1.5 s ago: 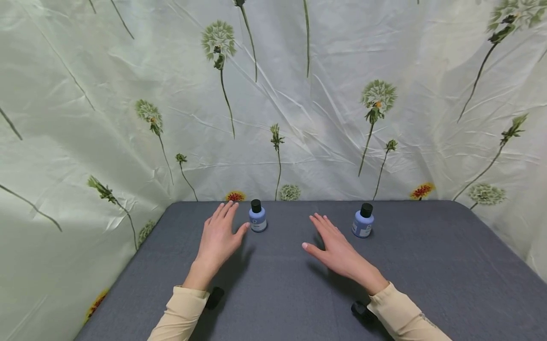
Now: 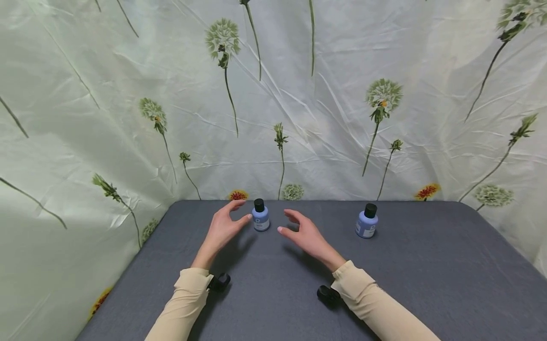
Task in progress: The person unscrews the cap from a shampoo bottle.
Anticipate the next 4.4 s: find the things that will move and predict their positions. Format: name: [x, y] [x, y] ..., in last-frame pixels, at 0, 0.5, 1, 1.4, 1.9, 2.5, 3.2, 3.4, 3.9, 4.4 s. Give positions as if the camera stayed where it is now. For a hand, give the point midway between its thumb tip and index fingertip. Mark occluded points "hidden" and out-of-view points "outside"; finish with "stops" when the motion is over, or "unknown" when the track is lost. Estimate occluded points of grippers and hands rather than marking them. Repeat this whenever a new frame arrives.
small blue shampoo bottle: [261, 219] [261, 219] [261, 219] [261, 219] [261, 219] [266, 222] [273, 225] [276, 227] [285, 230] [294, 233]
black screw cap: [259, 205] [259, 205] [259, 205] [259, 205] [260, 205] [266, 207] [272, 209] [275, 211] [285, 214] [294, 217]
left hand: [245, 209] [250, 207] [255, 204] [258, 203] [259, 205] [264, 206] [271, 209] [274, 210] [284, 213] [294, 217]
right hand: [279, 220] [272, 217] [266, 216] [260, 217] [257, 218] [263, 220] [270, 222] [273, 224] [282, 227] [291, 231]

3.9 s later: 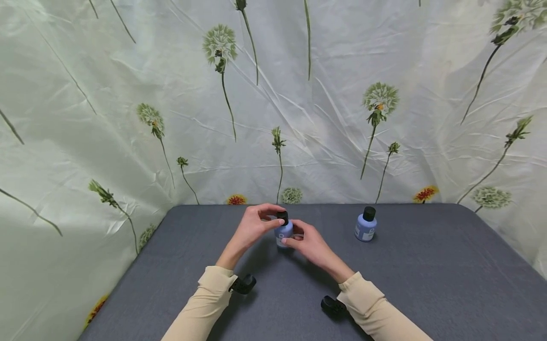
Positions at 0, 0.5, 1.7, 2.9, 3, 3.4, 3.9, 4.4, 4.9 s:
small blue shampoo bottle: [284, 234] [292, 237] [309, 249] [316, 260] [318, 260] [322, 260] stops
black screw cap: [283, 218] [292, 221] [310, 231] [312, 243] [312, 243] [310, 244] [312, 245] [311, 243] [309, 248]
left hand: [282, 217] [293, 220] [310, 231] [315, 243] [314, 243] [314, 244] [315, 246] [317, 243] [309, 249]
right hand: [280, 231] [289, 235] [305, 245] [312, 257] [312, 257] [316, 256] stops

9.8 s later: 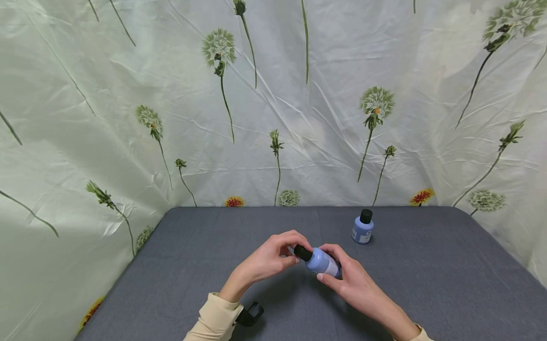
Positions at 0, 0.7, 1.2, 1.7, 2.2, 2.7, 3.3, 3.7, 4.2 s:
black screw cap: [303, 252] [303, 251] [301, 253] [302, 252] [300, 249] [299, 246] [293, 243] stops
left hand: [305, 259] [306, 255] [303, 261] [306, 259] [304, 256] [304, 246] [299, 248] [299, 242] [295, 246]

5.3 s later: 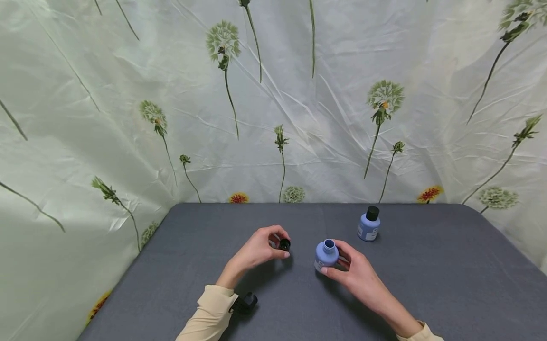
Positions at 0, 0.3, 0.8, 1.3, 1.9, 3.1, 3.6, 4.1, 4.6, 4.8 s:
small blue shampoo bottle: [327, 257] [324, 254] [318, 243] [307, 234] [300, 224] [290, 219] stops
black screw cap: [285, 244] [283, 242] [276, 236] [266, 229] [260, 225] [253, 223] stops
left hand: [287, 251] [286, 246] [277, 239] [267, 232] [260, 228] [253, 225] [253, 226] [244, 227] [241, 229] [247, 231]
right hand: [320, 257] [318, 254] [314, 242] [305, 234] [297, 222] [288, 219] [287, 219] [290, 218] [298, 221] [300, 224]

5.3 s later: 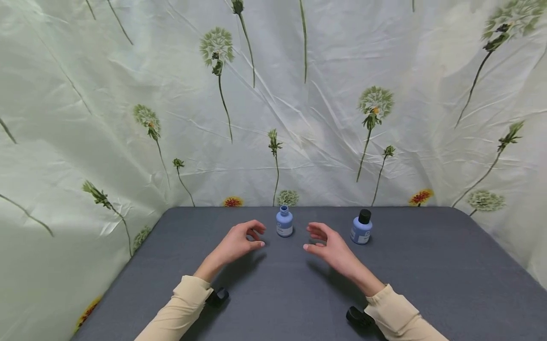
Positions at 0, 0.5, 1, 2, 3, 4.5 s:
left hand: [262, 238] [280, 241] [296, 241] [322, 234] [341, 223] [366, 217]
right hand: [303, 235] [318, 242] [334, 246] [362, 246] [372, 232] [359, 230]

